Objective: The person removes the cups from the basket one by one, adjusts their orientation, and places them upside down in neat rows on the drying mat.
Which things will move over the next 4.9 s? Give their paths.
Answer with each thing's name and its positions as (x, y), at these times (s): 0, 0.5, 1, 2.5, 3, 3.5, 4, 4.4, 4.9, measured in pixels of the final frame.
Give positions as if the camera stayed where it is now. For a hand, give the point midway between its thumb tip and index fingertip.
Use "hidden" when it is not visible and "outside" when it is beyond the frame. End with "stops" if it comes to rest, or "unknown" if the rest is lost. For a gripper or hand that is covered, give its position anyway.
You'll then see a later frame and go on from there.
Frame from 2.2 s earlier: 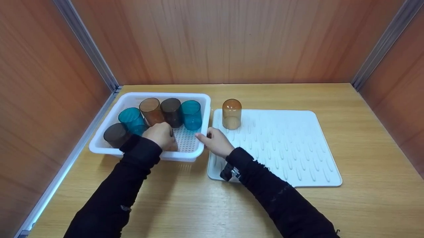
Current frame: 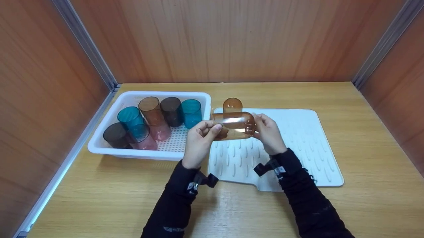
amber plastic cup: (234, 126) (240, 129) (246, 132) (281, 109) (276, 104) (270, 109) (267, 114) stops
left hand: (218, 127) (226, 129) (232, 133) (239, 169) (236, 176) unknown
right hand: (247, 117) (245, 117) (246, 122) (280, 100) (273, 94) (264, 100) (261, 105) (262, 105) (264, 102)

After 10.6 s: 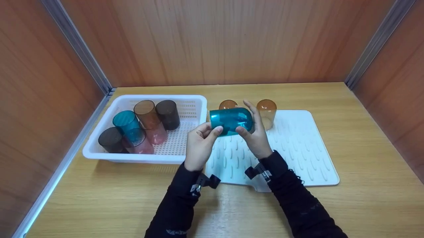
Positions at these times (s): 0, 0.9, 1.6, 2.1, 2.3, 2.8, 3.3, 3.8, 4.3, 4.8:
teal plastic cup: (231, 122) (248, 125) (296, 104) (303, 103) (300, 105) (298, 114) (296, 115) (301, 113) stops
left hand: (218, 126) (235, 134) (244, 152) (235, 176) (234, 180) (233, 182) unknown
right hand: (238, 112) (249, 116) (293, 95) (298, 93) (295, 97) (292, 105) (289, 106) (289, 101) (270, 97) (237, 114)

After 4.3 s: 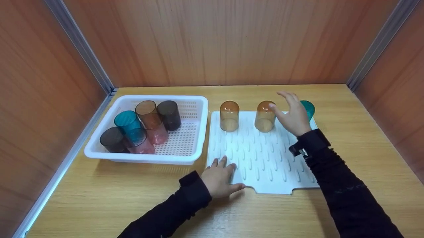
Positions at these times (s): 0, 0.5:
left hand: (237, 175) (232, 147)
right hand: (271, 98) (238, 115)

